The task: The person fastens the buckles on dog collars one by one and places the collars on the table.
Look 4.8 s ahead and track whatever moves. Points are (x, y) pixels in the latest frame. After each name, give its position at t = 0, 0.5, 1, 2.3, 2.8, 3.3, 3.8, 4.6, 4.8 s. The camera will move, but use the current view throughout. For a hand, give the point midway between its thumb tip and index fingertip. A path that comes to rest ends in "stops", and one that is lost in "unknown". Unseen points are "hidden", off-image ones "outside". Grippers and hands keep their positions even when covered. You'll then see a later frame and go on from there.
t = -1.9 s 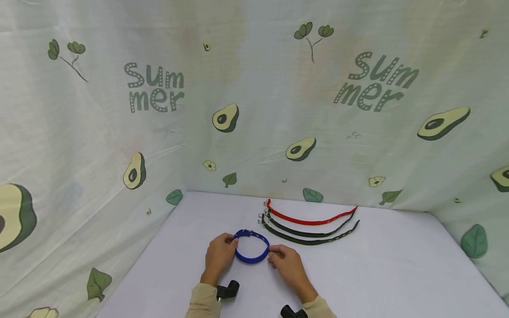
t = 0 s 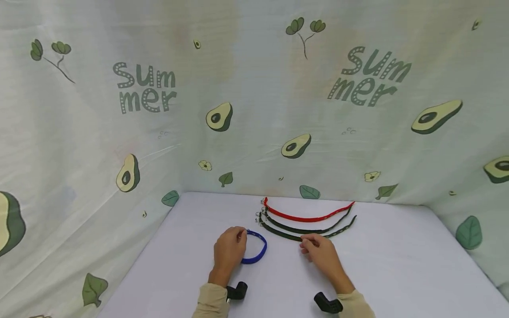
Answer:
olive green dog collar: (302, 239) (302, 239) (302, 239) (305, 239) (305, 240) (308, 245) (312, 252) (310, 267) (311, 270)
left hand: (246, 235) (259, 231) (264, 230) (272, 229) (272, 232) (271, 232) (274, 232) (277, 226) (275, 223)
right hand: (305, 243) (331, 236) (341, 236) (344, 232) (343, 235) stops

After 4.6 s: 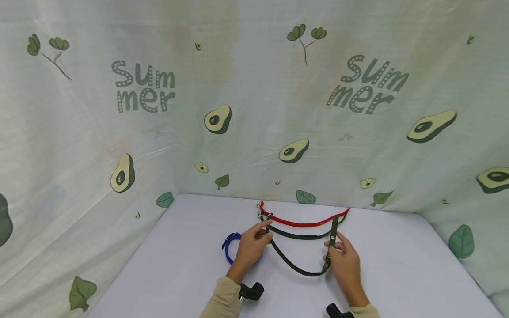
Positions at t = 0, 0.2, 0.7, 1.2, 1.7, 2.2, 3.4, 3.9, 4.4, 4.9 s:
olive green dog collar: (306, 273) (307, 276) (304, 279) (304, 283) (301, 287) (298, 289) (295, 291) (295, 289) (298, 286) (299, 284)
left hand: (273, 230) (271, 227) (273, 231) (273, 229) (274, 231) (275, 229) (283, 234) (290, 239) (297, 242) (295, 239)
right hand: (339, 242) (338, 242) (331, 239) (328, 240) (323, 244) (319, 246) (303, 246) (301, 247) stops

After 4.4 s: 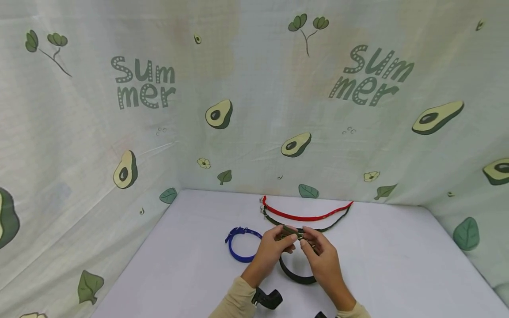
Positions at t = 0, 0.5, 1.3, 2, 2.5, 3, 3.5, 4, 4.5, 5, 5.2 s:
left hand: (299, 237) (298, 234) (293, 231) (292, 230) (305, 241) (308, 243) (307, 242) (303, 240) (302, 238) (302, 237) (299, 236)
right hand: (303, 238) (301, 241) (302, 242) (305, 243) (315, 236) (320, 232) (319, 233) (316, 237) (315, 241) (311, 239) (311, 235)

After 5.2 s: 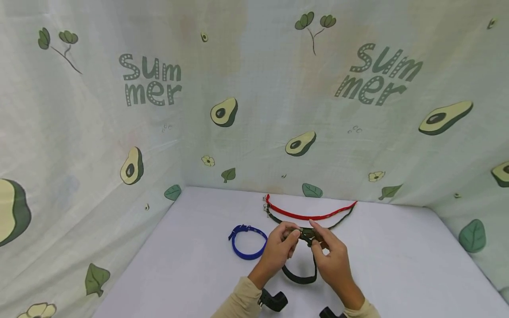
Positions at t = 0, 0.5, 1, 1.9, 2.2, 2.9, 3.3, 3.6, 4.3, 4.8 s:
olive green dog collar: (301, 280) (309, 282) (308, 273) (308, 275) (308, 276) (308, 279) (308, 281) (308, 284) (309, 284) (308, 272)

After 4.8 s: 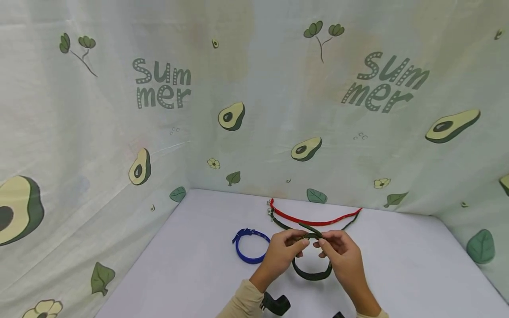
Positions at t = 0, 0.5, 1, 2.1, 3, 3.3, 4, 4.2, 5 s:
olive green dog collar: (313, 276) (304, 270) (302, 275) (300, 281) (300, 283) (299, 285) (297, 282) stops

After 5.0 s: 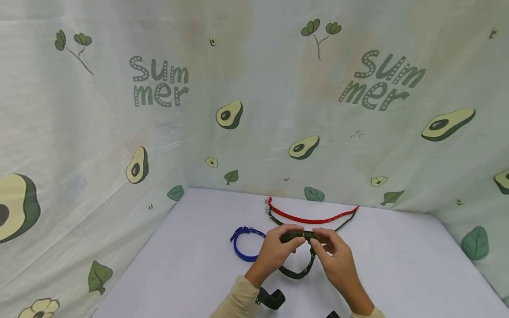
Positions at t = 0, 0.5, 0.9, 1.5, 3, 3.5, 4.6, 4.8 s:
olive green dog collar: (294, 276) (294, 274) (298, 279) (302, 290) (295, 277) (292, 276) stops
left hand: (307, 237) (303, 235) (302, 238) (300, 243) (285, 244) (282, 245) stops
right hand: (315, 237) (311, 240) (312, 239) (313, 242) (312, 256) (308, 255) (313, 254) (323, 251)

